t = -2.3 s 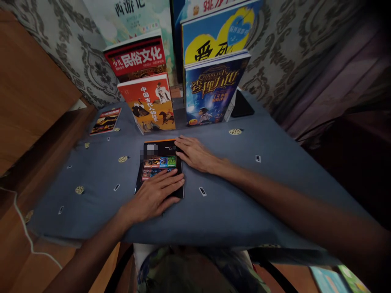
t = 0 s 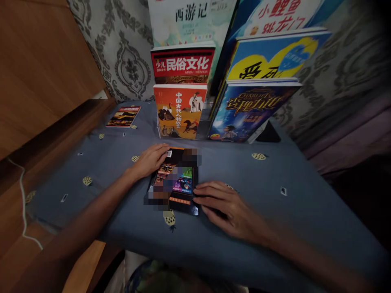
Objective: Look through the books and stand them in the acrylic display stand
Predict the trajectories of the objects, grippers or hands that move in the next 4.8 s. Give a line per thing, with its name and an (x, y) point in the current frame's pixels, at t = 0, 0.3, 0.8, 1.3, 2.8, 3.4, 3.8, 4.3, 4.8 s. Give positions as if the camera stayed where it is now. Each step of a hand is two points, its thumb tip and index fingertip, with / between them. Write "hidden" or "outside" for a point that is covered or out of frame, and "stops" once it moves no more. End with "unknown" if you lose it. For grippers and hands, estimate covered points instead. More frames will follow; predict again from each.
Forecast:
orange and black lion book (动物王国): (175, 178) (176, 178) (175, 176) (174, 175) (198, 167) (176, 167) (174, 173) stops
left hand: (166, 154)/(171, 148) (166, 154)/(170, 148) (166, 154)/(171, 148) (165, 155)/(171, 148) (163, 187)/(176, 182) (156, 159)/(157, 151) (152, 153)/(159, 148) (157, 155)/(166, 144) (160, 154)/(167, 146)
right hand: (202, 205)/(190, 201) (178, 174)/(174, 164) (188, 167)/(183, 155) (154, 221)/(144, 202) (217, 180)/(211, 175) (182, 172)/(182, 171) (196, 164)/(195, 167) (177, 157)/(175, 150) (187, 160)/(184, 149)

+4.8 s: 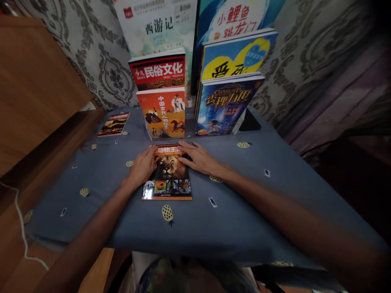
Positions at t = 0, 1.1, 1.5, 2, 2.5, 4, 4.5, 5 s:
orange and black lion book (动物王国): (169, 171) (153, 175) (150, 175) (150, 175) (151, 173) (163, 165) stops
left hand: (152, 157)/(159, 148) (152, 151)/(159, 147) (179, 175)/(171, 159) (174, 173)/(170, 160) (173, 170)/(169, 170) (147, 154)/(148, 155) (147, 156)/(148, 151) (148, 156)/(151, 149)
right hand: (179, 158)/(174, 148) (168, 219)/(155, 207) (162, 146)/(152, 143) (175, 157)/(163, 154) (191, 161)/(178, 157) (172, 169)/(165, 160) (171, 189)/(161, 185) (173, 188)/(163, 180)

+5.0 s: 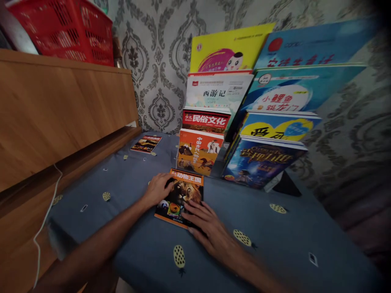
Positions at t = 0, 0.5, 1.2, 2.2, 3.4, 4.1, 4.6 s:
orange and black lion book (动物王国): (181, 196) (184, 192) (193, 219) (200, 151) (199, 152) stops
left hand: (171, 182)/(175, 177) (175, 178)/(177, 174) (169, 198)/(175, 202) (184, 145)/(189, 139) (179, 143)/(185, 135) (174, 143)/(181, 137) (155, 154)/(149, 148)
right hand: (190, 228)/(181, 214) (196, 219)/(195, 192) (207, 218)/(197, 197) (214, 160)/(211, 156) (213, 162)/(213, 148) (213, 159)/(217, 143) (201, 168)/(200, 147)

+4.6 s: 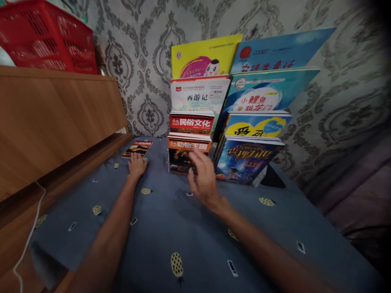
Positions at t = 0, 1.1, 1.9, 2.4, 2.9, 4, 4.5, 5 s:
red Great Wall book (名胜典故): (137, 150) (140, 171) (147, 203) (147, 203) (147, 203) (147, 203) (154, 207) (191, 209)
left hand: (146, 159)/(140, 154) (142, 177)/(142, 175) (120, 159)/(117, 158) (151, 155)/(153, 152) (128, 152)/(127, 154) (139, 155)/(140, 155) (148, 199)/(148, 188) (176, 194)/(177, 181)
right hand: (191, 170)/(188, 150) (172, 193)/(166, 183) (171, 194)/(165, 190) (172, 195)/(166, 190) (172, 195)/(166, 190) (170, 194)/(166, 190) (174, 191)/(166, 184) (205, 199)/(198, 191)

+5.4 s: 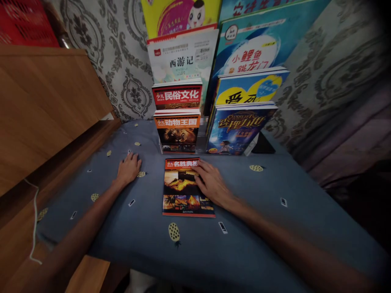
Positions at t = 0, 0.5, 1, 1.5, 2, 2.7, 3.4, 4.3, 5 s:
red Great Wall book (名胜典故): (186, 186) (177, 191) stops
left hand: (140, 160)/(140, 156) (164, 168)/(165, 163) (162, 168)/(166, 164) (162, 169)/(166, 164) (174, 183)/(180, 179) (191, 226)/(193, 209) (191, 224)/(193, 211) (155, 168)/(164, 159) (161, 171)/(165, 163)
right hand: (196, 176)/(190, 168) (185, 181)/(179, 174) (176, 176)/(174, 166) (189, 174)/(183, 166) (189, 173)/(182, 165) (189, 171)/(183, 165) (190, 171)/(184, 165) (157, 192)/(149, 191) (187, 181)/(181, 167)

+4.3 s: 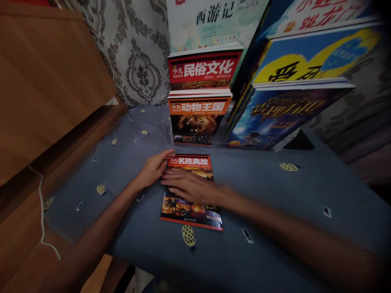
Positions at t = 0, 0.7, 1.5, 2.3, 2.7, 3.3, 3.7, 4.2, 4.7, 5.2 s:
red Great Wall book (名胜典故): (191, 189) (190, 187) (188, 186) (193, 179) (200, 166) (192, 195) (192, 194) (187, 193) (189, 195) (190, 195)
left hand: (166, 162)/(175, 152) (172, 165)/(177, 156) (177, 170)/(174, 160) (178, 160)/(178, 155) (177, 150)/(178, 139) (170, 198)/(179, 200) (164, 201)/(181, 202) (160, 198)/(176, 201) (162, 200)/(176, 198) (165, 205)/(176, 194)
right hand: (168, 189)/(158, 187) (203, 178)/(195, 162) unknown

